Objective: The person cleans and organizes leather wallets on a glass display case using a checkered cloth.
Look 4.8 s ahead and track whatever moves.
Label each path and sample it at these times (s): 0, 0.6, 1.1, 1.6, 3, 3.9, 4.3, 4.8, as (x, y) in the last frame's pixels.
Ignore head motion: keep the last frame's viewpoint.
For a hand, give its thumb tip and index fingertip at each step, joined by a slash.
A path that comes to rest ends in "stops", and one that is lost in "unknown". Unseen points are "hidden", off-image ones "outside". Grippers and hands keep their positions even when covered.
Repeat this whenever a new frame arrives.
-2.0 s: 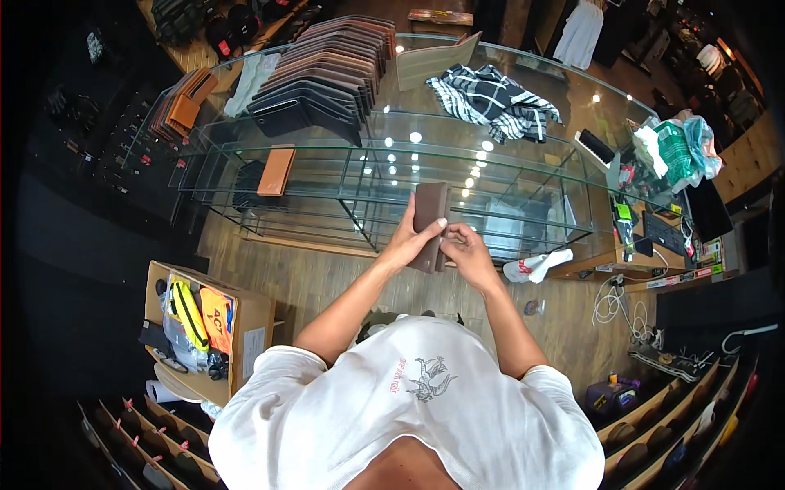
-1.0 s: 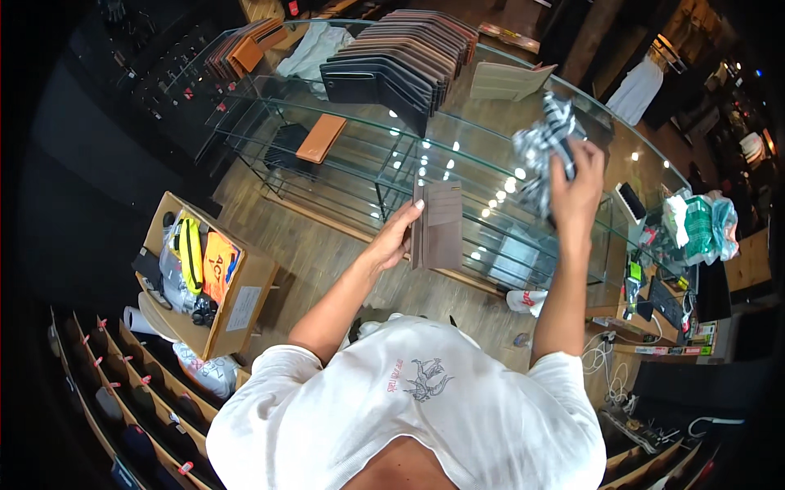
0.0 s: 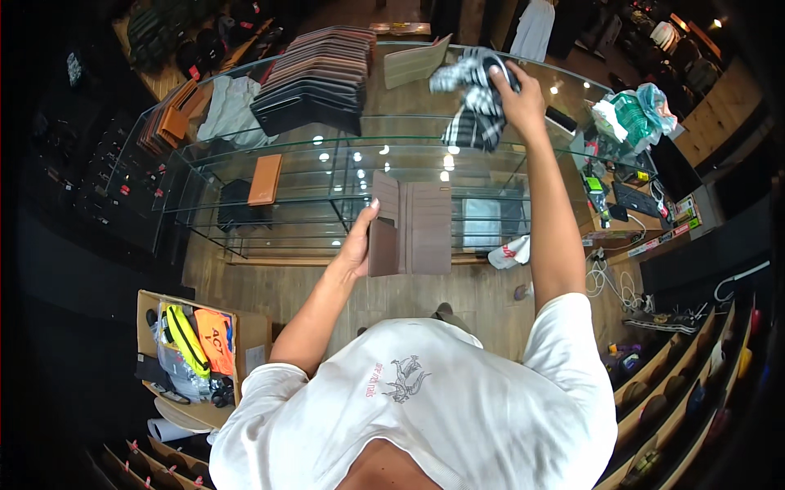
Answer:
dark brown long wallet: (411, 227) (462, 207) (437, 237) (402, 268) (390, 254) (408, 248) (414, 250) (413, 258)
wooden brush with black bristles: (561, 121) (577, 131) (465, 201) (420, 222) (410, 222) (438, 215) (422, 241) (417, 235)
left hand: (377, 199)/(407, 206) (429, 188)/(448, 189) (407, 223)/(428, 221) (370, 250)/(400, 249) (374, 218)/(396, 230) (392, 225)/(409, 233) (397, 241)/(412, 231) (403, 253)/(412, 236)
right hand: (495, 75)/(507, 68) (568, 137)/(572, 126) (458, 220)/(455, 200) (419, 245)/(414, 224) (422, 235)/(407, 228) (451, 228)/(443, 209) (443, 242)/(435, 223) (441, 233)/(431, 213)

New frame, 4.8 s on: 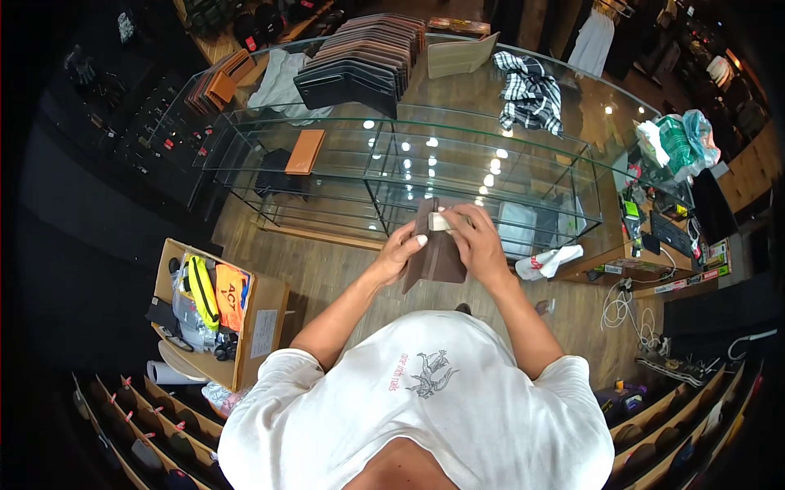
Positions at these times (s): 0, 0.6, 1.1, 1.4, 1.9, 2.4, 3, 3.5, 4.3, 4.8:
dark brown long wallet: (433, 245) (432, 240) (434, 249) (437, 247) (435, 247) (434, 249) (436, 249) (438, 251) (451, 230) (441, 214)
wooden brush with black bristles: (439, 222) (457, 211) (442, 208) (445, 211) (442, 213) (444, 212) (436, 217) (439, 218) (585, 135) (603, 138)
left hand: (424, 238)/(437, 224) (404, 220)/(428, 221) (412, 225)/(437, 226) (414, 224)/(438, 223) (412, 221)/(438, 225) (415, 224)/(435, 227) (412, 224)/(430, 223) (417, 223)/(437, 223) (435, 213)/(437, 202) (450, 211)/(417, 178)
right hand: (466, 225)/(459, 203) (464, 225)/(460, 202) (438, 218)/(448, 198) (439, 212)/(448, 198) (432, 210)/(440, 204) (435, 212)/(442, 205) (434, 216)/(440, 207) (436, 214)/(445, 204) (577, 146)/(588, 137) (592, 147)/(608, 137)

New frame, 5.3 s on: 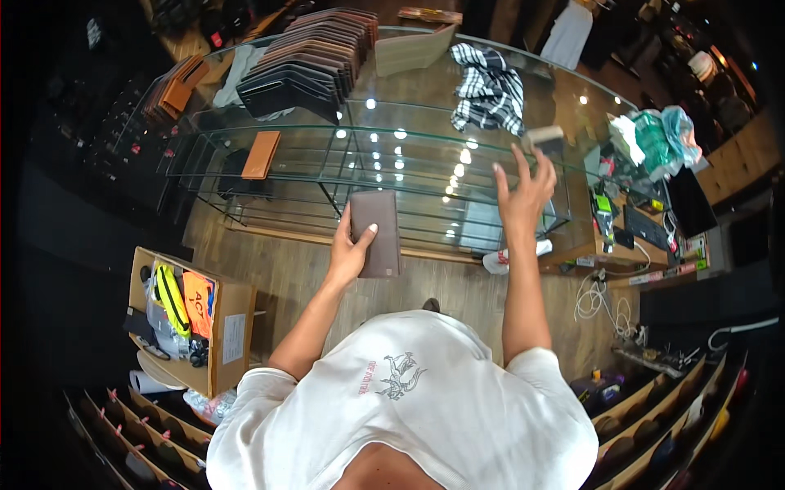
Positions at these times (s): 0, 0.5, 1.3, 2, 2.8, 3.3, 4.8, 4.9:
dark brown long wallet: (375, 233) (393, 229) (381, 230) (368, 229) (348, 233) (332, 247) (425, 254) (419, 251)
black and white checkered cloth: (488, 91) (488, 91) (488, 91) (478, 153) (356, 249) (343, 275) (410, 322) (422, 309)
left hand: (375, 227)/(357, 199) (388, 221)/(383, 199) (373, 219)/(398, 211) (340, 208)/(380, 200) (333, 221)/(367, 216) (314, 227)/(353, 227) (399, 260)/(428, 245) (397, 254)/(426, 242)
right hand: (503, 170)/(521, 153) (404, 237)/(412, 207) (431, 176)/(438, 161) (492, 121)/(490, 117) (358, 231)/(354, 201) (357, 278)/(350, 255) (413, 301)/(401, 275) (425, 293)/(417, 265)

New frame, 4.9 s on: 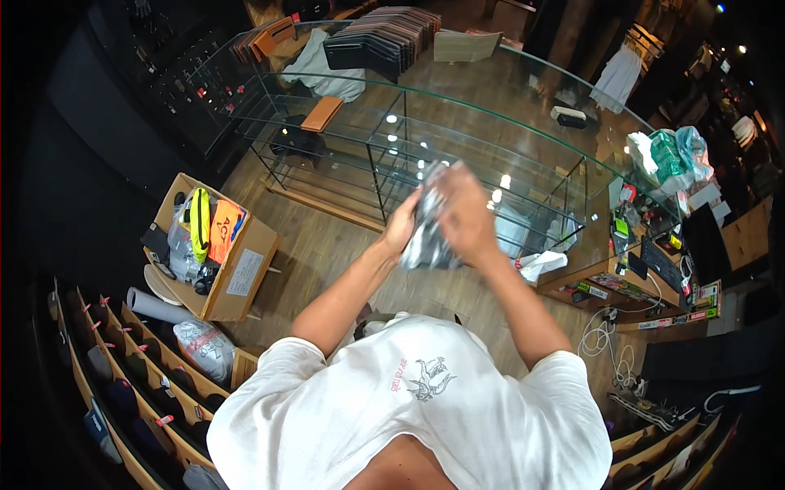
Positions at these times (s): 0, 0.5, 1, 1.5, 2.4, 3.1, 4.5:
dark brown long wallet: (437, 192) (413, 175) (400, 165) (403, 186) hidden (390, 236) (389, 174)
black and white checkered cloth: (429, 223) (364, 217) (361, 203) (411, 187) (371, 194) (377, 197) (394, 195)
left hand: (417, 188)/(444, 188) (386, 177)/(412, 178) (375, 175)/(400, 181) (388, 165)/(416, 180) (398, 199)/(409, 188) (396, 204)/(407, 204) (388, 176)/(391, 161)
right hand: (434, 217)/(432, 189) (388, 202)/(378, 176) (384, 187)/(384, 163) (410, 192)/(411, 164) (402, 176)/(401, 155) (393, 179)/(390, 170) (416, 182)/(421, 166)

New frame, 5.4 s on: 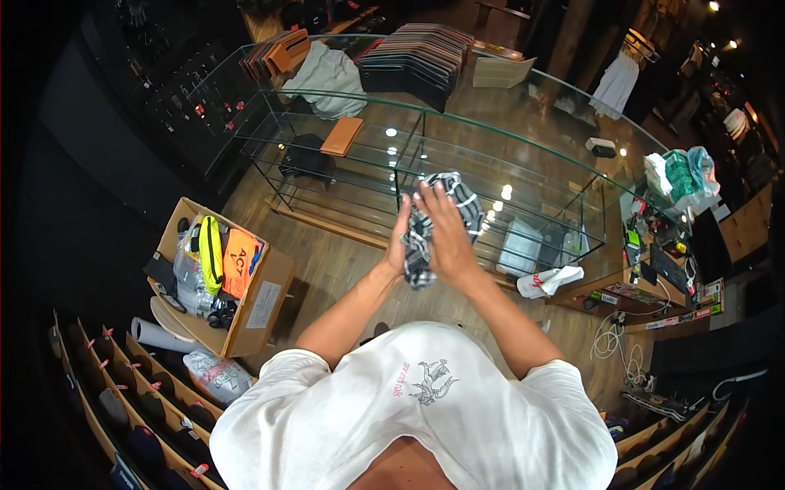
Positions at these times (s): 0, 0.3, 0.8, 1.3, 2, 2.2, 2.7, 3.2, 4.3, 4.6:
dark brown long wallet: (419, 195) (409, 190) (398, 182) (398, 181) (408, 187) (415, 187) (402, 231) (374, 220) (423, 187) (439, 184)
black and white checkered cloth: (429, 228) (423, 224) (415, 210) (420, 222) (417, 230) (425, 229) (428, 198) (396, 214) (440, 208) (448, 212)
left hand: (405, 199)/(439, 191) (387, 192)/(429, 190) (378, 187)/(416, 176) (381, 178)/(411, 171) (394, 193)/(411, 180) (402, 197)/(419, 189) (387, 203)/(415, 200) (374, 204)/(400, 206) (414, 181)/(440, 174) (418, 178)/(445, 168)
right hand: (430, 239)/(419, 197) (423, 244)/(417, 198) (412, 221)/(412, 191) (423, 234)/(422, 194) (417, 235)/(411, 202) (421, 224)/(420, 191) (412, 196)/(411, 173) (384, 208)/(384, 182) (435, 203)/(432, 173) (447, 211)/(446, 177)

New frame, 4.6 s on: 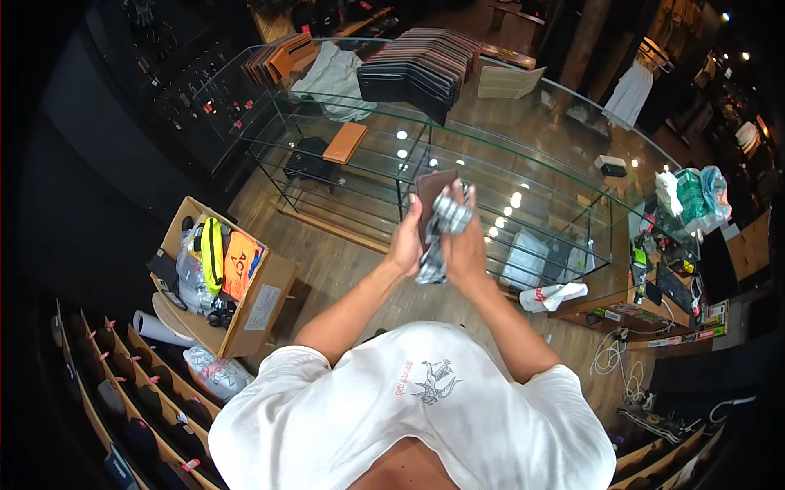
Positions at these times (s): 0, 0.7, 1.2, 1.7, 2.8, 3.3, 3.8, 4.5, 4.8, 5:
dark brown long wallet: (432, 202) (459, 215) (448, 238) (443, 213) (389, 154) (375, 142) stops
black and white checkered cloth: (444, 228) (475, 264) (464, 242) (481, 186) (542, 128) stops
tan long wallet: (343, 142) (343, 142) (343, 142) (343, 142) (343, 142) (347, 144) (339, 146) (315, 151) (310, 149) (308, 149)
left hand: (409, 195)/(439, 184) (432, 200)/(422, 188) (445, 220)/(467, 215) (421, 192)/(456, 196) (346, 167)/(337, 152) (348, 170)/(338, 162) (338, 165)/(336, 163) (330, 162)/(323, 154) (323, 160)/(315, 151) (321, 159)/(312, 151)
right hand: (440, 230)/(438, 195) (478, 245)/(484, 251) (465, 224)/(465, 200) (484, 157)/(489, 152) (393, 162)/(396, 168) (357, 167)/(365, 158) (350, 167)/(364, 155) (370, 156)/(390, 151) (375, 167)/(405, 150) (372, 168)/(398, 152)

